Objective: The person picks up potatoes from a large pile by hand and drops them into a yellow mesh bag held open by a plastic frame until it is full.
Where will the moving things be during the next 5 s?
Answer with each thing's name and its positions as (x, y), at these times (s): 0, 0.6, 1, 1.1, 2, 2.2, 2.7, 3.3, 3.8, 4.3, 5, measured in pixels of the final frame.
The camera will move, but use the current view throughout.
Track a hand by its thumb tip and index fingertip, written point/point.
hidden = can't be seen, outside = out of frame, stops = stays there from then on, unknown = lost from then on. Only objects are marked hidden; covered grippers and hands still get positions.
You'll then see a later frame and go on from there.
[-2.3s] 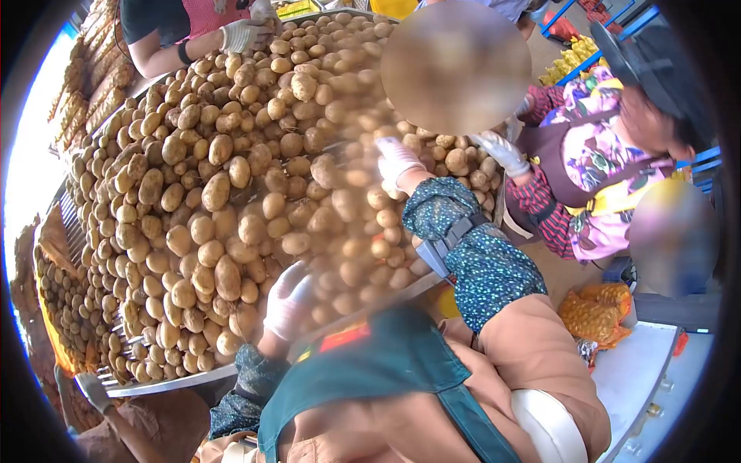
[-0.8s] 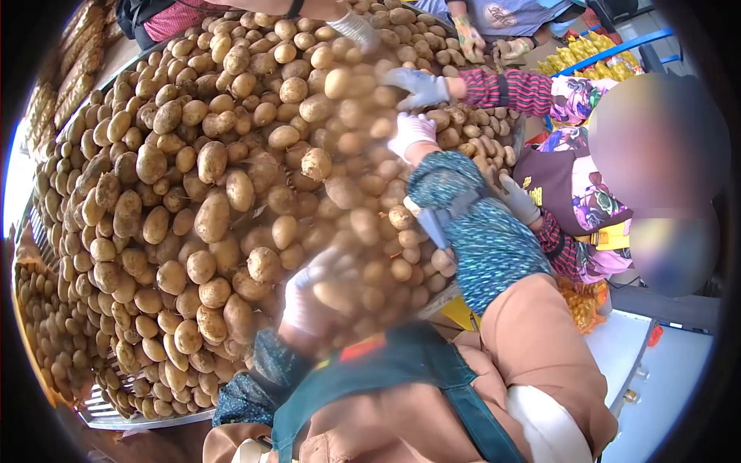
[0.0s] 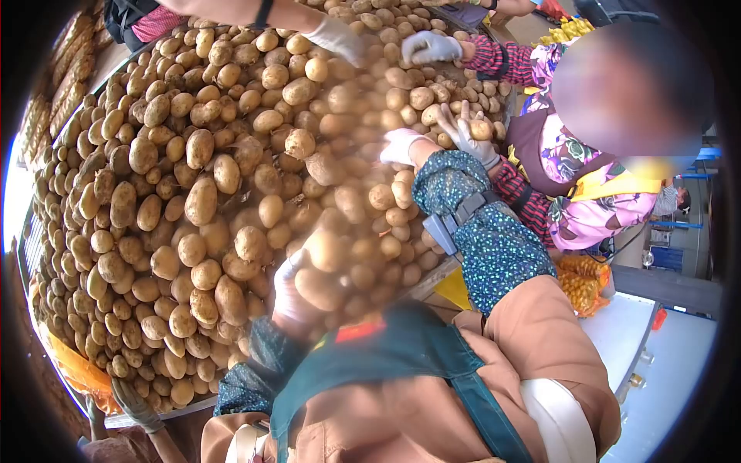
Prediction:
handful of potatoes: (324, 269) (320, 269) (323, 273) (320, 274) (458, 276) (466, 281) (466, 281) hidden hidden hidden hidden
oval brown potato: hidden hidden (374, 163) (387, 166) (508, 350) (516, 340) hidden hidden hidden hidden hidden
mottled potato: hidden hidden hidden hidden hidden hidden hidden hidden hidden (383, 257) (415, 296)
left hand: (301, 245)/(341, 239) (285, 255)/(326, 247) (297, 278)/(348, 267) (307, 285)/(359, 273) (522, 283)/(516, 293) (533, 318)/(520, 316) (505, 284)/(501, 282) (361, 267)/(361, 271) (337, 246)/(339, 242) (270, 273)/(246, 253) (281, 275)/(320, 237)
right hand: (387, 157)/(386, 143) (350, 223)/(347, 191) (376, 172)/(379, 146) (401, 168)/(396, 151) (515, 356)/(504, 340) (521, 345)/(513, 331) (489, 308)/(489, 272) (368, 295)/(362, 268) (359, 230)/(362, 212) (398, 237)/(378, 241) (405, 275)/(396, 268)

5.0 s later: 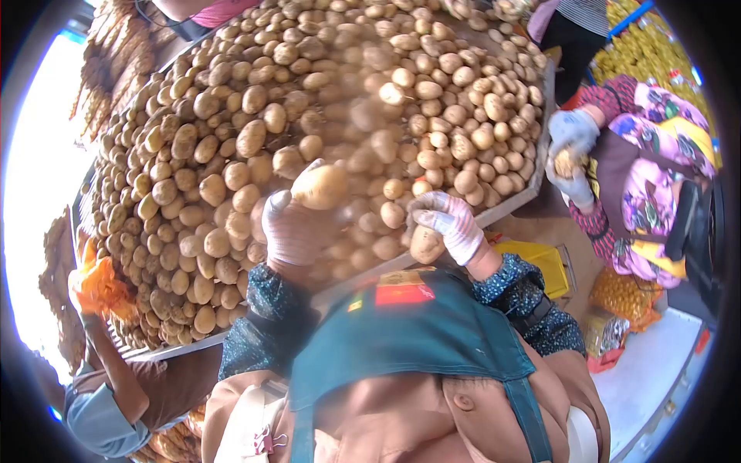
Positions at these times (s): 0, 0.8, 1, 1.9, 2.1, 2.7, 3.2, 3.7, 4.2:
mottled potato: (426, 242) (533, 287) (533, 285) hidden hidden hidden hidden hidden hidden
handful of potatoes: hidden hidden hidden (241, 228) (237, 237) (292, 230) (261, 241) (247, 248) (300, 222)
rough brown potato: hidden hidden hidden hidden hidden hidden hidden (274, 154) (353, 175)
left hand: (279, 184)/(326, 161) (406, 255)/(404, 239) (382, 262)/(373, 246) (232, 231)/(229, 212) (217, 244)/(233, 219) (275, 207)/(296, 196) (235, 226)/(267, 205) (218, 237)/(248, 213) (268, 201)/(314, 191)
right hand: (417, 216)/(409, 209) (547, 269)/(541, 266) (542, 274)/(534, 274) (308, 190)/(300, 175) (288, 179)/(277, 157) (336, 117)/(323, 128) (276, 182)/(254, 167) (276, 170)/(272, 148) (343, 196)/(349, 153)

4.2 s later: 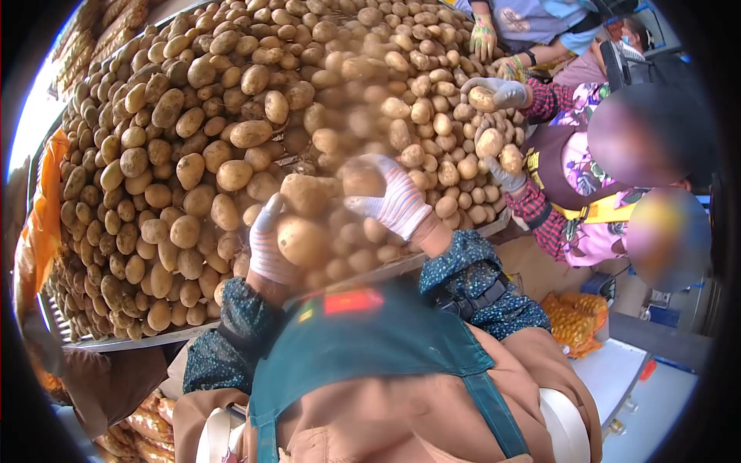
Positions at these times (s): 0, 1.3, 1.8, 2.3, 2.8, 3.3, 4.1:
handful of potatoes: (304, 220) (540, 309) hidden hidden hidden hidden hidden
rough brown potato: (362, 181) (535, 326) (514, 285) (274, 355) hidden hidden hidden
left hand: (275, 193)/(322, 190) (538, 313)/(532, 313) (523, 299)/(513, 271) (264, 368)/(264, 341) (349, 451)/(350, 446) (257, 383)/(245, 378) (176, 168)/(200, 161)
right hand: (350, 200)/(360, 157) (527, 332)/(539, 319) (515, 304)/(508, 269) (397, 269)/(383, 241) (395, 269)/(382, 247) (402, 267)/(389, 244) (342, 179)/(334, 159)

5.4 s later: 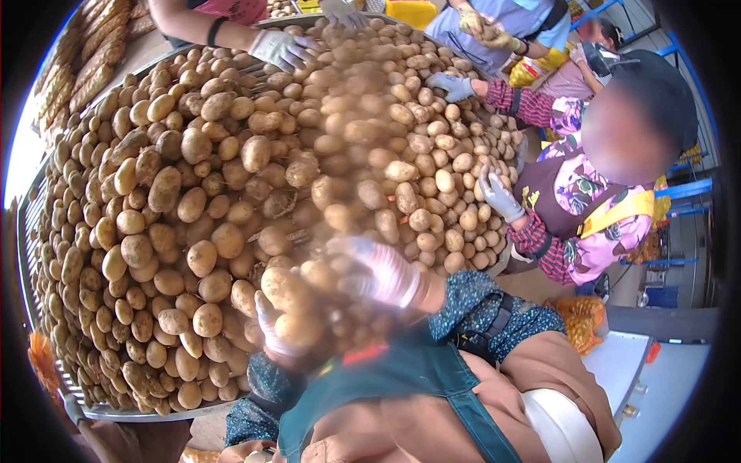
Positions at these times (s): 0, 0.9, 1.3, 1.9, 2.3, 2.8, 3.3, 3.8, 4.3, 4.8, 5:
handful of potatoes: (299, 301) (303, 307) (302, 308) (307, 311) (314, 298) (423, 307) (496, 323) stops
round potato: hidden (367, 159) (393, 179) (340, 157) (433, 218) (510, 336) (522, 366) (537, 337) (522, 338) hidden hidden
left hand: (250, 289)/(296, 264) (252, 294)/(309, 267) (262, 294)/(314, 270) (257, 310)/(304, 284) (302, 302)/(355, 285) (500, 301)/(505, 310) (543, 339)/(530, 334) (546, 330)/(535, 335) (531, 330)/(521, 330) (486, 335)/(492, 320) (477, 328)/(484, 309)
right hand: (340, 282)/(334, 241) (366, 164)/(370, 149) (393, 154)/(383, 157) (341, 175)/(349, 147) (431, 238)/(428, 206) (513, 344)/(503, 330) (520, 372)/(523, 362) (526, 348)/(530, 337) (492, 359)/(489, 355) (498, 358)/(499, 354) (493, 367)/(490, 363)

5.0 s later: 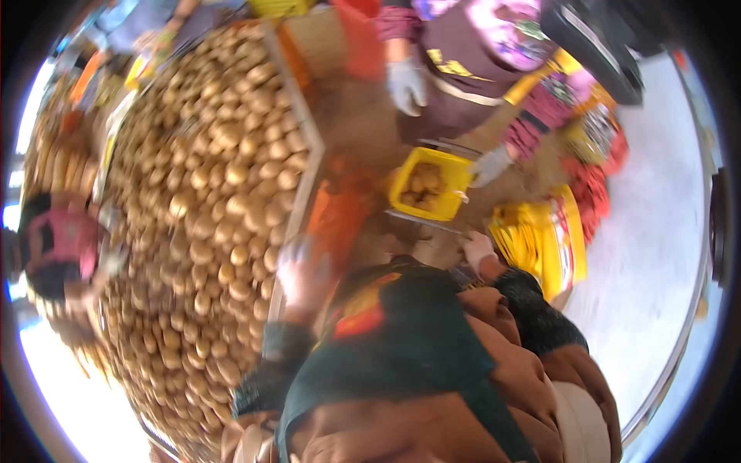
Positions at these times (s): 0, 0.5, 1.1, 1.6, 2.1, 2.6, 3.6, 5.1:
yellow mesh bag: hidden (550, 239) (550, 239) (551, 240) (603, 265) (587, 295) (532, 276) (433, 208)
left hand: (326, 256)/(309, 234) (290, 262)/(274, 234) (327, 271)/(313, 239) (345, 282)/(340, 249) (399, 285)/(396, 263) (586, 306)/(582, 290) (507, 261)/(512, 244) (404, 166)/(409, 154)
right hand: (459, 242)/(456, 238) (484, 296)/(486, 287) (537, 253)/(541, 257) (545, 260)/(544, 258) (628, 302)/(630, 298) (602, 304)/(600, 290) (585, 315)/(586, 306) (462, 188)/(464, 182)

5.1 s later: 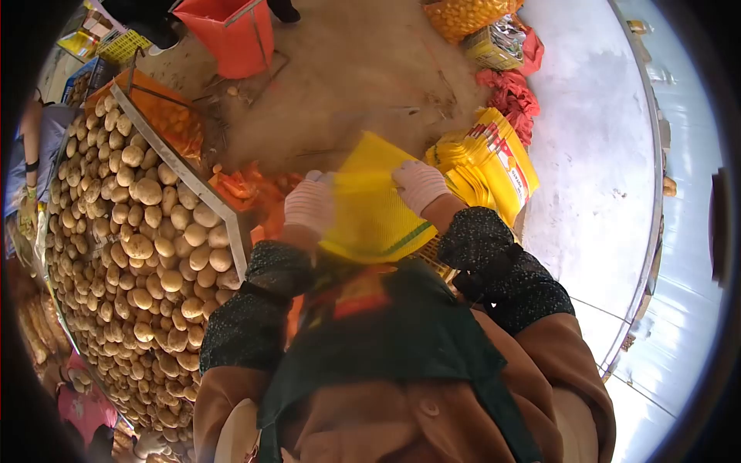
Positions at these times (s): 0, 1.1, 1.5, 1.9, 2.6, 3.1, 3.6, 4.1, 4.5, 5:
yellow mesh bag: (373, 206) (370, 154) (368, 148) (363, 147) (361, 178) (362, 198) (364, 181) (369, 172) stops
left hand: (327, 195)/(327, 175) (327, 139)/(328, 127) (327, 129)/(328, 120) (324, 128)/(327, 120) (312, 191)/(303, 189) (311, 228)/(305, 226) (323, 211)/(318, 205) (327, 299)/(316, 287) (329, 384)/(319, 377) (276, 433)/(266, 430)
right hand: (397, 187)/(397, 178) (409, 129)/(410, 123) (406, 125)/(405, 122) (396, 120)/(393, 119) (401, 193)/(402, 175) (403, 216)/(413, 195) (397, 197)/(407, 179) (378, 230)/(364, 217) (358, 293)/(338, 289) outside

